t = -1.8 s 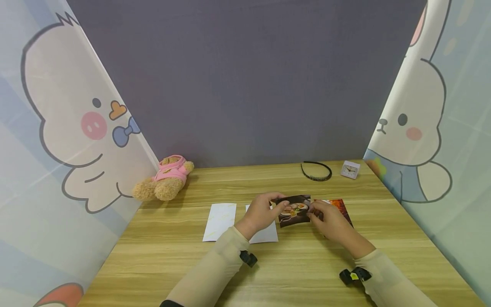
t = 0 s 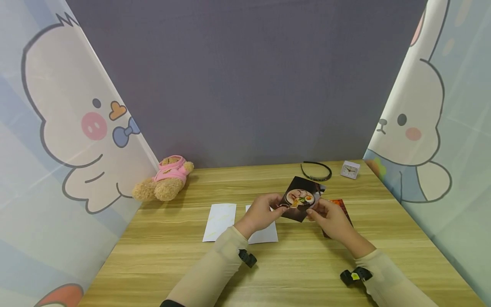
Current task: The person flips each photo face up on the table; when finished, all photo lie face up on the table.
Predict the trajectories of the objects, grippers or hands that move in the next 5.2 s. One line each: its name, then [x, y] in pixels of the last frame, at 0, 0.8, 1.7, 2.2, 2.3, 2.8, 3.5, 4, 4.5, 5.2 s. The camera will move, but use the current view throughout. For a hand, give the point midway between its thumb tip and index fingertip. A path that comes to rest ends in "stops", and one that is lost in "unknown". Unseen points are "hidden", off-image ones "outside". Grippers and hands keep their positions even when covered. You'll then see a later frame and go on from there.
dark photo of a ramen bowl: [300, 200] [298, 199] [295, 207] [295, 212] [295, 212] [295, 212] [298, 198] [295, 198] [294, 204] [294, 205]
left hand: [289, 211] [286, 209] [284, 206] [285, 207] [284, 208] [284, 207] [280, 203] stops
right hand: [312, 216] [315, 211] [318, 202] [316, 205] [315, 205] [316, 207] [321, 205] [317, 206] [315, 209] [313, 211]

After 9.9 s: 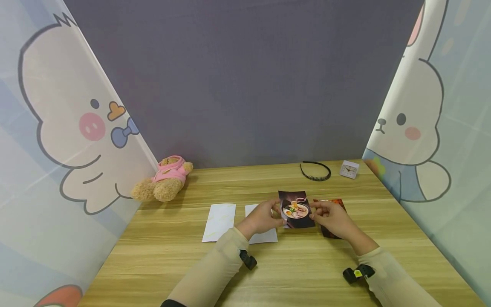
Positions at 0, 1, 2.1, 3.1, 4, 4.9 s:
left hand: [284, 213] [284, 226] [285, 230] [266, 219] [249, 228] [255, 236]
right hand: [312, 215] [311, 223] [310, 226] [303, 218] [272, 229] [267, 236]

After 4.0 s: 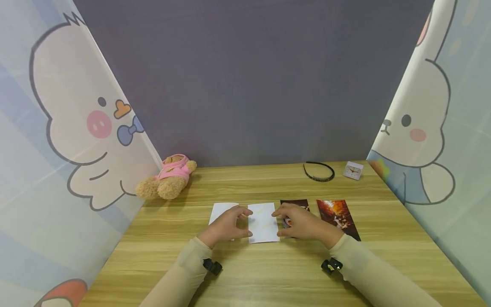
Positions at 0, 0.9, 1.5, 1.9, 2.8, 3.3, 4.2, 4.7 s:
left hand: [252, 228] [257, 235] [259, 237] [258, 238] [259, 240] [259, 242] [258, 236] [258, 232]
right hand: [274, 229] [270, 235] [270, 238] [271, 239] [270, 239] [270, 238] stops

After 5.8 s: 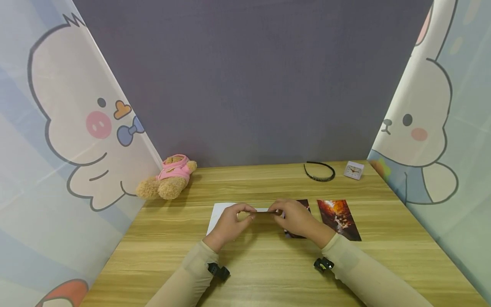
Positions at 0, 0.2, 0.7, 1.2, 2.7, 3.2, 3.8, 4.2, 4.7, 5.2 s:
right hand: [270, 219] [270, 216] [271, 210] [273, 206] [275, 197] [275, 197] [273, 205] [272, 210] [276, 207] [278, 205]

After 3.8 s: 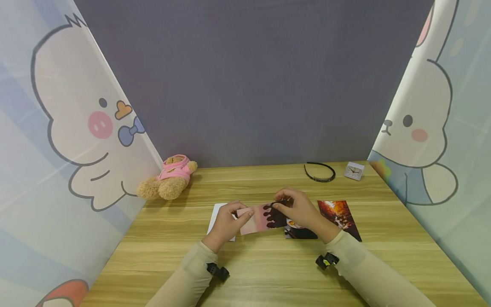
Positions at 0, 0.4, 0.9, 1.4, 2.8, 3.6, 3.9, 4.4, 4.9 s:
pink sunset photo with silhouettes: [262, 218] [261, 219] [259, 211] [258, 205] [261, 195] [259, 192] stops
left hand: [252, 217] [252, 218] [247, 217] [247, 215] [248, 215] [245, 214] [247, 211] [245, 204] [245, 204]

